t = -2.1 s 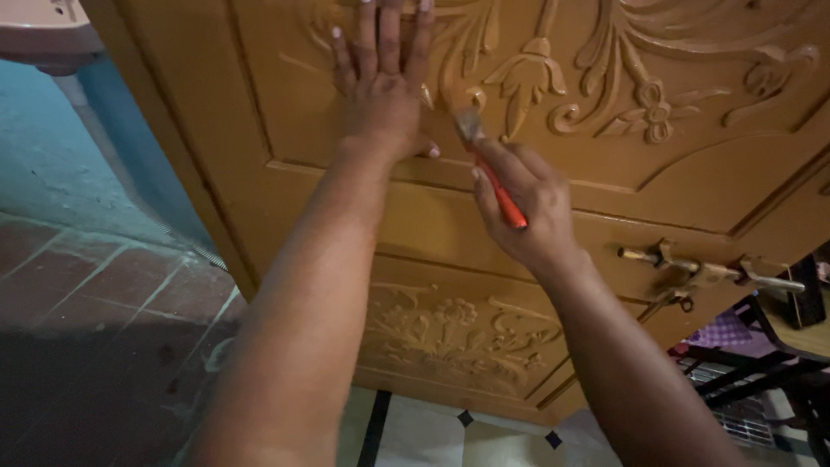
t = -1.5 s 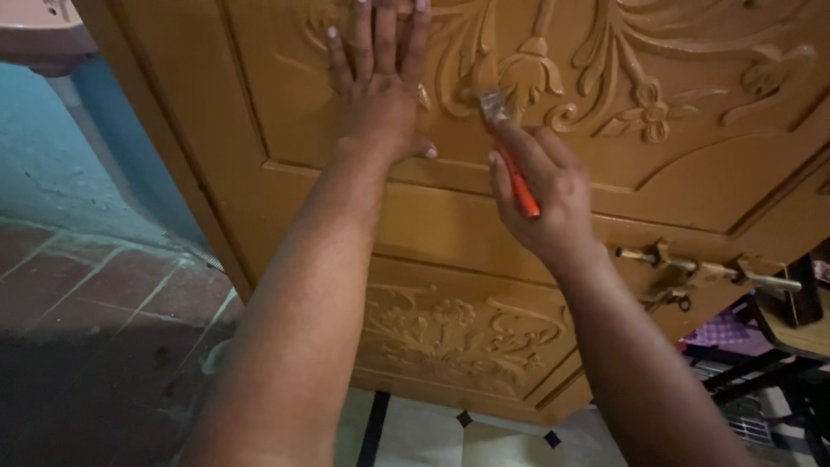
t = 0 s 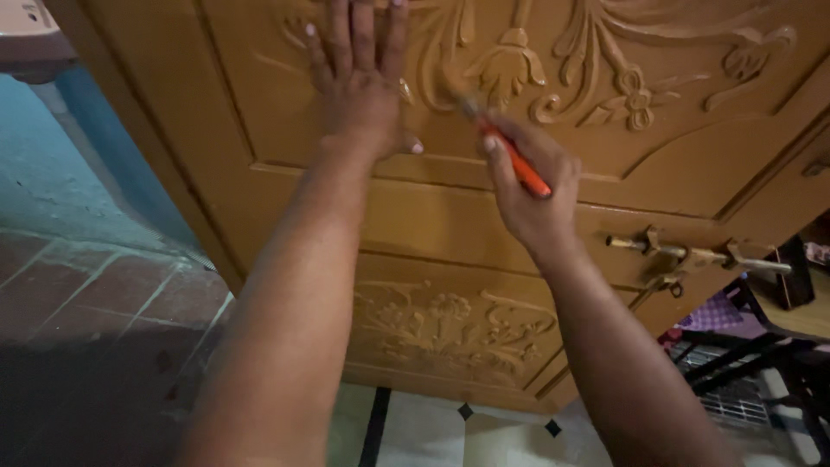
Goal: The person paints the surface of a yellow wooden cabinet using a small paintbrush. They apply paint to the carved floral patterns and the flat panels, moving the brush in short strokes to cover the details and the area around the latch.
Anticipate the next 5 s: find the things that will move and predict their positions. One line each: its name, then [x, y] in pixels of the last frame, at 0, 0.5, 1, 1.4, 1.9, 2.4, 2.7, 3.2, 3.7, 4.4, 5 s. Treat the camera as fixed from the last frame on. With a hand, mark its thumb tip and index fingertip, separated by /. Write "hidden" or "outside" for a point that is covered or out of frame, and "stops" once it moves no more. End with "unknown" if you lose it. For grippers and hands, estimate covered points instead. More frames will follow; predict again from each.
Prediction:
small paintbrush with orange handle: [495, 135] [517, 163] [544, 179] [545, 185] [571, 163] [595, 163] [599, 155] [584, 169] [585, 153] [629, 158] [689, 185]
left hand: [417, 147]/[397, 2] [414, 146]/[396, 4] [415, 145]/outside [413, 145]/outside [414, 144]/outside [411, 145]/outside [410, 146]/outside [412, 146]/outside [413, 150]/[385, 5] [410, 143]/outside [408, 148]/outside
right hand: [495, 142]/[499, 120] [513, 169]/[515, 151] [549, 172]/[546, 160] [549, 175]/[547, 159] [560, 177]/[565, 151] [581, 175]/[590, 149] [586, 168]/[591, 144] [576, 169]/[578, 142] [575, 166]/[581, 134] [619, 169]/[625, 145] [678, 183]/[685, 162]

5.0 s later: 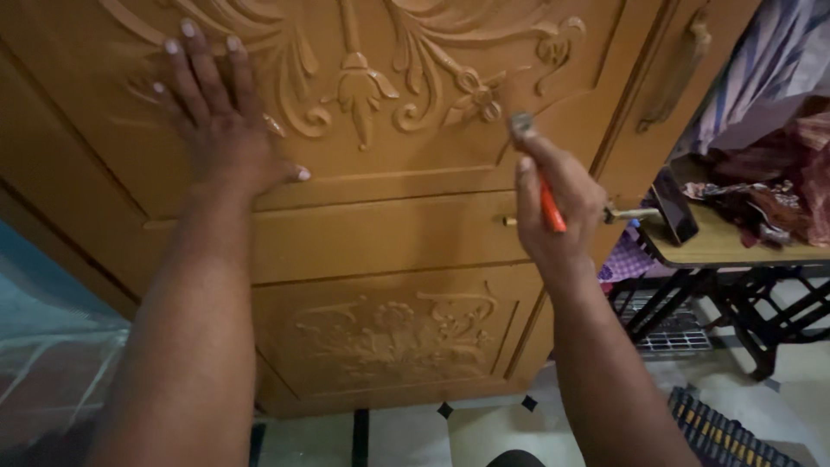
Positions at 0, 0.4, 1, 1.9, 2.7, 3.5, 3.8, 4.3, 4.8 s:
small paintbrush with orange handle: [533, 156] [536, 150] [525, 164] [540, 177] [610, 123] [581, 152] [605, 144] [585, 127] [576, 119]
left hand: [305, 171]/[229, 37] [304, 172]/[221, 42] [315, 167]/[238, 34] [311, 169]/[230, 36] [304, 173]/[232, 59] [310, 181]/[243, 59] [311, 180]/[242, 53] stops
right hand: [525, 156]/[525, 137] [525, 160]/[523, 144] [527, 165]/[527, 145] [547, 169]/[539, 157] [604, 129]/[601, 110] [584, 158]/[591, 128] [593, 149]/[604, 118] [575, 136]/[588, 103] [574, 131]/[586, 100]

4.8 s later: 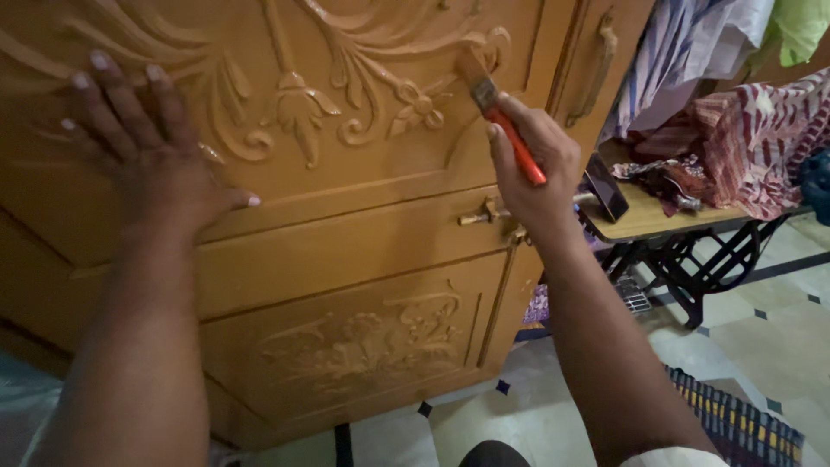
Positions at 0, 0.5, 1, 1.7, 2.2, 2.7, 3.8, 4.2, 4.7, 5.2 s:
small paintbrush with orange handle: [501, 119] [508, 174] [525, 178] [567, 129] [557, 128] [581, 103] [552, 115] [549, 117] [470, 182] [459, 219]
left hand: [252, 198]/[154, 71] [243, 195]/[143, 76] [241, 198]/[145, 88] [248, 200]/[153, 79] [248, 194]/[147, 66] [244, 195]/[146, 66] [247, 203]/[142, 69] [240, 201]/[148, 71] stops
right hand: [501, 131]/[507, 102] [513, 162]/[510, 147] [523, 174]/[520, 161] [556, 124]/[552, 115] [550, 119]/[542, 114] [575, 92]/[568, 78] [552, 79]/[543, 83] [545, 91]/[533, 95] [465, 175]/[459, 173] [453, 203]/[448, 200]

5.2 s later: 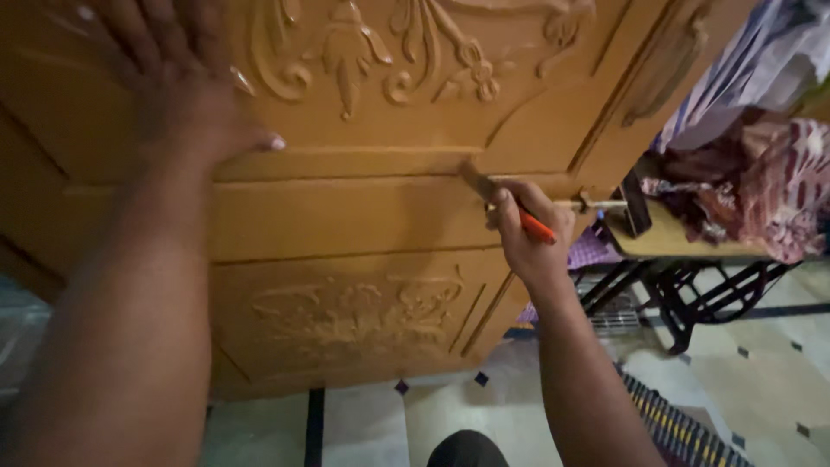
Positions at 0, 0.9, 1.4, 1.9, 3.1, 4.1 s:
small paintbrush with orange handle: [507, 204] [491, 222] [502, 236] [584, 256] [532, 296] [564, 272]
left hand: [267, 141]/outside [266, 135]/outside [267, 143]/outside [272, 150]/[201, 29] [255, 158]/[226, 103] [245, 150]/[219, 99]
right hand: [504, 186]/[498, 181] [488, 228]/[489, 207] [496, 234]/[503, 211] [587, 256]/[584, 240] [524, 300]/[534, 283] [547, 285]/[557, 263]

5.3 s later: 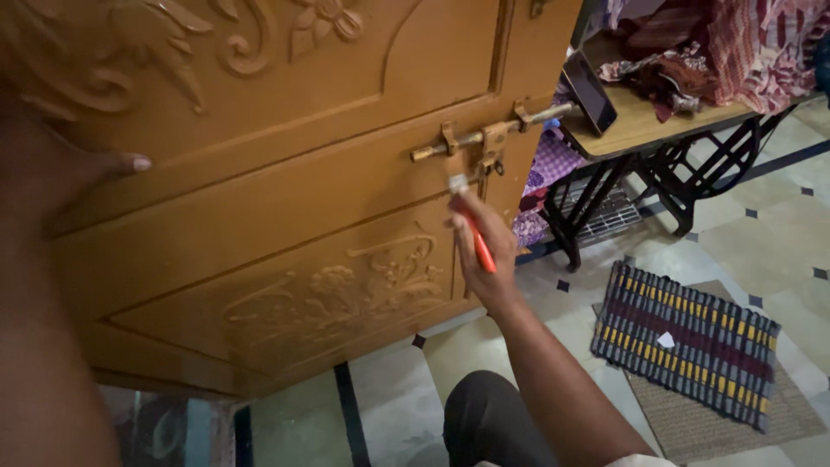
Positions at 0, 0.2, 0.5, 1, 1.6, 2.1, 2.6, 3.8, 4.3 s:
small paintbrush with orange handle: [469, 211] [473, 192] [495, 176] [548, 161] [553, 138] [499, 151] [539, 106] [431, 25] [349, 86]
left hand: [147, 169]/[56, 101] [142, 171]/[45, 96] [135, 163]/[6, 53] [143, 164]/[20, 51] [143, 165]/[34, 54] [139, 162]/[35, 49] [123, 157]/outside [107, 142]/outside [105, 148]/outside
right hand: [457, 222]/[462, 196] [468, 205]/[468, 180] [497, 176]/[493, 157] [547, 169]/[551, 146] [542, 135]/[531, 126] [503, 136]/[495, 123] [527, 105]/[527, 88] [409, 48]/[407, 12] [334, 69]/[326, 46]

